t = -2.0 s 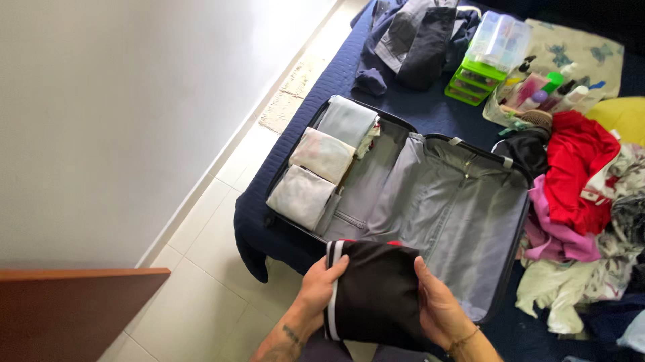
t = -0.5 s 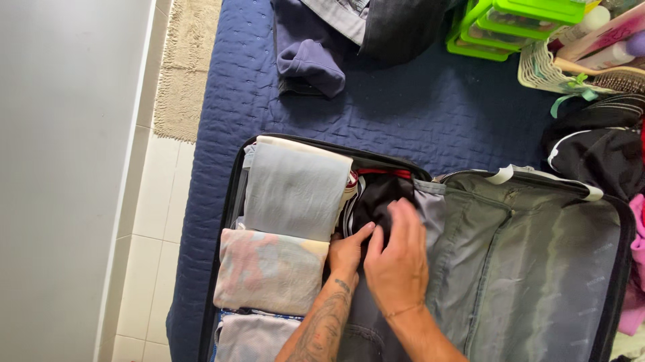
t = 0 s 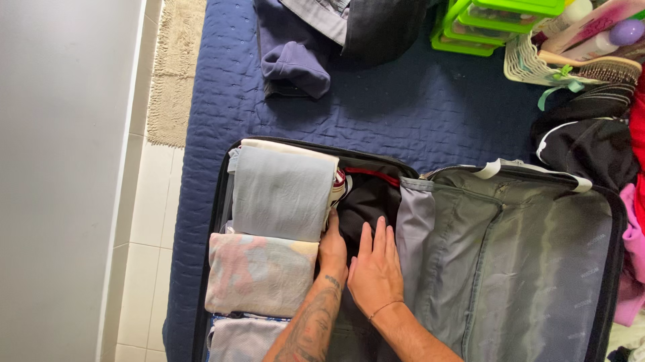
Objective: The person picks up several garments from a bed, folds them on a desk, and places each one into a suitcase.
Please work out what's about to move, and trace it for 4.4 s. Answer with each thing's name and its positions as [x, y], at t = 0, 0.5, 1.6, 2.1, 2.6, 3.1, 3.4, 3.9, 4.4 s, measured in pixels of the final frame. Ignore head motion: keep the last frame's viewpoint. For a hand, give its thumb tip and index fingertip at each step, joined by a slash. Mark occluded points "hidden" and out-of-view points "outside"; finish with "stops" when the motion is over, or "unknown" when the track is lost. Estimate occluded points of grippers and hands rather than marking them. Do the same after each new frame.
folded black shorts with white stripes: [369, 206] [367, 198] [351, 210] stops
red shorts with white stripes: [640, 126] [640, 126] [640, 126] [640, 126] [640, 126] [588, 154] outside outside outside
left hand: [330, 210]/[328, 209] [349, 223]/[353, 186] outside outside outside outside outside outside outside
right hand: [357, 258]/[369, 221] [376, 217]/[378, 186] outside outside outside outside outside outside outside

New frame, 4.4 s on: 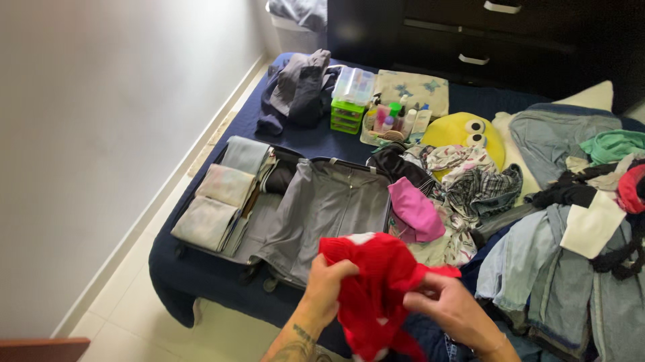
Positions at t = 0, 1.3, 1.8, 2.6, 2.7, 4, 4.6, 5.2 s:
red shorts with white stripes: [375, 287] outside outside outside outside outside outside outside
left hand: [357, 266]/[360, 249] outside outside outside outside outside outside outside
right hand: [408, 301]/[400, 287] outside outside outside outside outside outside outside

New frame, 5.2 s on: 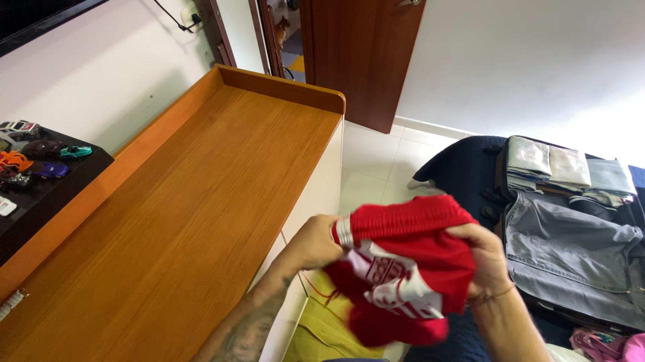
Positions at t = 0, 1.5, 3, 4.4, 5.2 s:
red shorts with white stripes: [401, 269] [392, 265] [326, 226] [313, 241] [292, 246]
left hand: [349, 251]/[355, 237] [367, 241]/[376, 227] [212, 256]/[205, 243] [223, 309]/[206, 302] [206, 331]/[185, 314]
right hand: [451, 233]/[427, 214] [398, 221]/[398, 207] [414, 171]/[409, 156] [350, 161]/[345, 151] [337, 134]/[331, 125]

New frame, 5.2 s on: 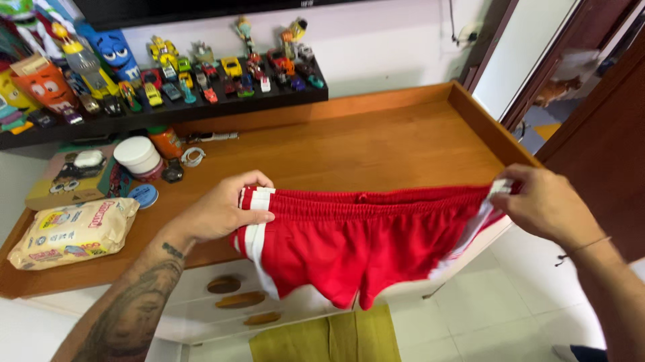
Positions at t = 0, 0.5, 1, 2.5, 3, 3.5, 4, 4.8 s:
red shorts with white stripes: [365, 241] [355, 205] [370, 209] [350, 195] [342, 183] [340, 173] [340, 173] [337, 186]
left hand: [272, 225]/[273, 206] [272, 177]/[264, 157] [311, 201]/[298, 201] [283, 139]/[286, 143] [275, 134]/[269, 136] [308, 161]/[287, 143] [308, 162]/[288, 144] [309, 178]/[286, 155]
right hand: [494, 201]/[498, 189] [399, 156]/[421, 122] [422, 160]/[431, 158] [386, 123]/[389, 119] [381, 107]/[395, 102] [362, 147]/[372, 123] [383, 138]/[390, 131] [380, 187]/[382, 181]

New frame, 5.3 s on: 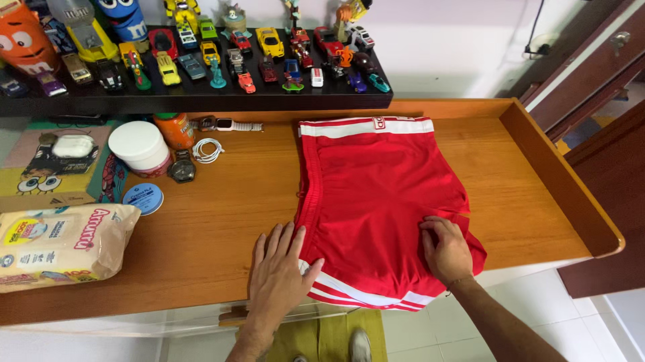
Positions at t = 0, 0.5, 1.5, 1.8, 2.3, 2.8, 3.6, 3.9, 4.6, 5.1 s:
red shorts with white stripes: [381, 213] [382, 213] [391, 213] [389, 226] [410, 220] [391, 197] [376, 187] [382, 181] [379, 169] [378, 172]
left hand: [320, 261]/[297, 227] [314, 262]/[294, 227] [315, 259]/[289, 242] [309, 261]/[291, 242] [318, 282]/[319, 268] [335, 216]/[332, 201] [311, 162]/[301, 162] [314, 155]/[300, 160] [347, 173]/[346, 153] [373, 180]/[343, 144]
right hand: [424, 232]/[423, 226] [471, 251]/[477, 243] [442, 286]/[442, 282] [432, 299]/[434, 305] [512, 266]/[510, 241] [456, 199]/[462, 203] [419, 140]/[426, 143] [427, 137]/[433, 134] [359, 161]/[360, 134] [391, 167]/[402, 135]

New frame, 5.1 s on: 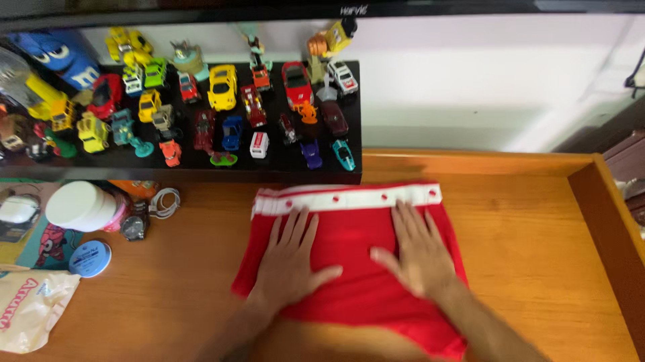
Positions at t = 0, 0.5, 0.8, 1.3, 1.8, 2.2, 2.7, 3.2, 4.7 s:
red shorts with white stripes: [351, 261] [344, 304] [325, 327] [321, 320] [328, 325] [331, 298] [327, 314] [340, 301] [368, 313]
left hand: [340, 272]/[311, 217] [317, 337]/[306, 267] [294, 357]/[287, 286] [235, 342]/[258, 316] [222, 343]/[238, 316] [256, 279]/[240, 264] [267, 268]/[254, 261] [263, 265]/[251, 261] [296, 293]/[273, 271]
right hand: [373, 253]/[399, 206] [367, 322]/[389, 262] outside/[399, 318] outside outside [435, 273]/[443, 261] [381, 284]/[394, 273] [459, 246]/[467, 250] [343, 275]/[301, 277]

